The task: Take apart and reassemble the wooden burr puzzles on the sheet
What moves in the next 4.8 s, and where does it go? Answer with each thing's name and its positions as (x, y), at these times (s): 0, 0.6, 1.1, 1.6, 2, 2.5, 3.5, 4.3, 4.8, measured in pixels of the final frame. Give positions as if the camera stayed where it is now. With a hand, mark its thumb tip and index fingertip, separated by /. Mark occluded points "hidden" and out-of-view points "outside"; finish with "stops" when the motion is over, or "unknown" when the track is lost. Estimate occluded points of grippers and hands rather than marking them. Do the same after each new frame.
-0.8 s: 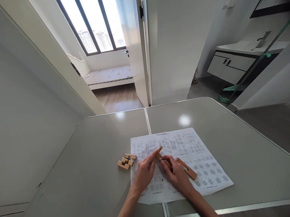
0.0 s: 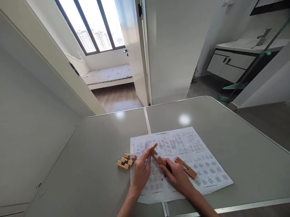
reddish slotted wooden puzzle piece: (154, 148) (161, 153) (162, 155) (165, 156) (164, 157) (163, 156) (152, 151) (154, 153) (162, 158)
reddish notched wooden puzzle piece: (159, 160) (158, 155) (159, 155) (159, 153) (158, 153) (158, 154) (152, 155) (155, 155) (159, 157)
left hand: (150, 156)/(152, 147) (155, 162)/(160, 153) (156, 161)/(159, 158) (157, 163)/(162, 156) (156, 163)/(162, 155) (155, 163)/(161, 156) (152, 159)/(153, 152) (155, 159)/(155, 154) (165, 169)/(162, 158)
right hand: (161, 165)/(163, 171) (160, 165)/(164, 171) (161, 165)/(164, 171) (161, 164)/(160, 166) (160, 164)/(161, 167) (160, 164)/(164, 170) (188, 168)/(188, 169) (192, 175)/(192, 170) (192, 176)/(191, 171)

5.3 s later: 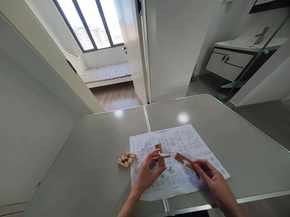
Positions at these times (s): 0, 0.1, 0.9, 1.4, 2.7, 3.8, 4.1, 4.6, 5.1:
reddish slotted wooden puzzle piece: (162, 157) (164, 159) (166, 157) (167, 157) (166, 171) (182, 141) (189, 133) (191, 131) (191, 132)
reddish notched wooden puzzle piece: (160, 156) (162, 158) (165, 167) (165, 167) (165, 166) (182, 143) (189, 134) (191, 132) (191, 133)
reddish slotted wooden puzzle piece: (185, 162) (184, 163) (177, 166) (177, 168) (163, 169) (183, 142) (189, 133) (191, 131) (191, 132)
left hand: (164, 168)/(159, 152) (166, 171)/(158, 149) (168, 181)/(163, 153) (168, 182)/(164, 153) (164, 180)/(165, 154) (164, 173)/(164, 153) (165, 170)/(166, 161) (165, 170)/(166, 165) (165, 172)/(166, 165)
right hand: (195, 165)/(194, 164) (192, 165)/(189, 164) (183, 167)/(179, 167) (183, 167)/(180, 168) (171, 169)/(170, 171) (190, 140)/(192, 142) (195, 132)/(197, 135) (196, 130)/(199, 133) (198, 131)/(201, 134)

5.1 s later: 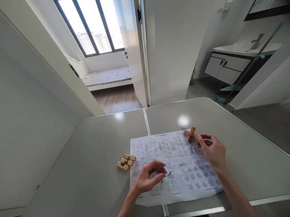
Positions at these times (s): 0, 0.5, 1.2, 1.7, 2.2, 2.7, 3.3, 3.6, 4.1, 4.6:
pale notched wooden block: (130, 158) (130, 158) (130, 158) (131, 157) (132, 155) (137, 165) (157, 173) (157, 173) (153, 171) (153, 171)
pale notched wooden block: (126, 162) (126, 162) (126, 162) (128, 161) (129, 158) (141, 163) (163, 171) (163, 170) (163, 164) (163, 164)
pale notched wooden block: (122, 166) (122, 166) (122, 166) (124, 166) (126, 162) (143, 162) (165, 171) (166, 171) (167, 171) (169, 171)
left hand: (165, 175)/(166, 168) (164, 174)/(166, 168) (132, 164)/(119, 158) (133, 161)/(121, 156) (135, 158)/(128, 153) (146, 168)/(140, 157) (167, 184)/(163, 165) (166, 185)/(162, 164) (160, 184)/(154, 163) (157, 184)/(153, 163)
right hand: (198, 135)/(201, 138) (187, 162)/(187, 165) (179, 173)/(179, 175) (179, 172)/(179, 175) (179, 172)/(179, 175) (179, 171)/(179, 175) (178, 171)/(179, 174) (179, 171)/(179, 174) (172, 182)/(166, 167) (171, 182)/(166, 163)

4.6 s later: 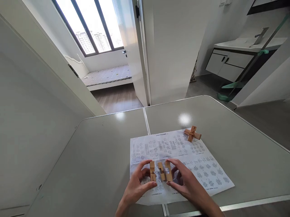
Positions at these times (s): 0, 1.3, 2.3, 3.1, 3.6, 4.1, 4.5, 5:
pale notched wooden block: (153, 171) (157, 175) (156, 179) (156, 178) (154, 178) (156, 179) (155, 182) (152, 181)
pale notched wooden block: (169, 171) (159, 174) (155, 174) (156, 174) (154, 174) (157, 176) (157, 177) (155, 178)
left hand: (157, 184)/(152, 163) (160, 183)/(155, 171) (160, 192)/(155, 168) (152, 173)/(157, 167) (149, 172)/(156, 167) (150, 172)/(156, 169) (150, 172)/(155, 174) (148, 170)/(154, 172)
right hand: (171, 181)/(166, 162) (153, 182)/(160, 170) (161, 173)/(157, 174) (160, 174)/(160, 176) (158, 176)/(160, 178) (161, 179)/(161, 179) (160, 177)/(159, 179) (157, 181)/(158, 183)

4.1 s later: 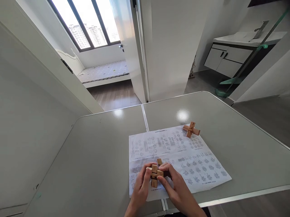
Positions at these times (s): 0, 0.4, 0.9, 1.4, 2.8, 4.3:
pale notched wooden block: (159, 162) (159, 162) (159, 162) (159, 162) hidden (165, 171)
pale notched wooden block: (156, 173) (156, 174) (154, 175) (155, 173) (155, 171) (152, 168)
left hand: (149, 169)/(155, 166) (148, 169)/(154, 171) (147, 167)/(153, 169) (148, 168)/(152, 171) (161, 188)/(159, 166) (155, 184)/(153, 162)
right hand: (160, 175)/(159, 175) (159, 174)/(158, 175) (156, 178)/(157, 180) (157, 175)/(155, 172) (158, 164)/(155, 169) (166, 178)/(166, 161)

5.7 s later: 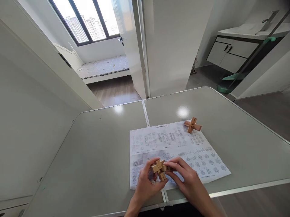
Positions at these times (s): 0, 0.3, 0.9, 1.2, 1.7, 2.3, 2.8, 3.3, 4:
pale notched wooden block: (160, 171) (162, 172) (163, 180) (161, 181) (160, 176) (158, 179) (158, 177) (168, 170) (200, 139)
pale notched wooden block: (162, 168) (162, 170) (163, 176) (161, 174) (160, 173) (157, 174) (158, 173) (167, 167) (200, 139)
pale notched wooden block: (158, 168) (159, 169) (161, 172) (160, 172) (158, 168) (159, 173) (157, 174) (166, 168) (200, 139)
left hand: (165, 180)/(159, 160) (167, 181)/(162, 162) (170, 197)/(163, 165) (167, 200)/(163, 167) (167, 193)/(160, 163) (164, 201)/(162, 169) (167, 195)/(162, 166) (172, 192)/(161, 159) (162, 174)/(162, 164)
right hand: (169, 171)/(163, 166) (168, 174)/(161, 172) (169, 173)/(166, 173) (165, 174)/(168, 182) (163, 167)/(160, 173) (161, 175)/(165, 184) (162, 169)/(168, 186) (172, 162)/(176, 183) (199, 140)/(200, 143)

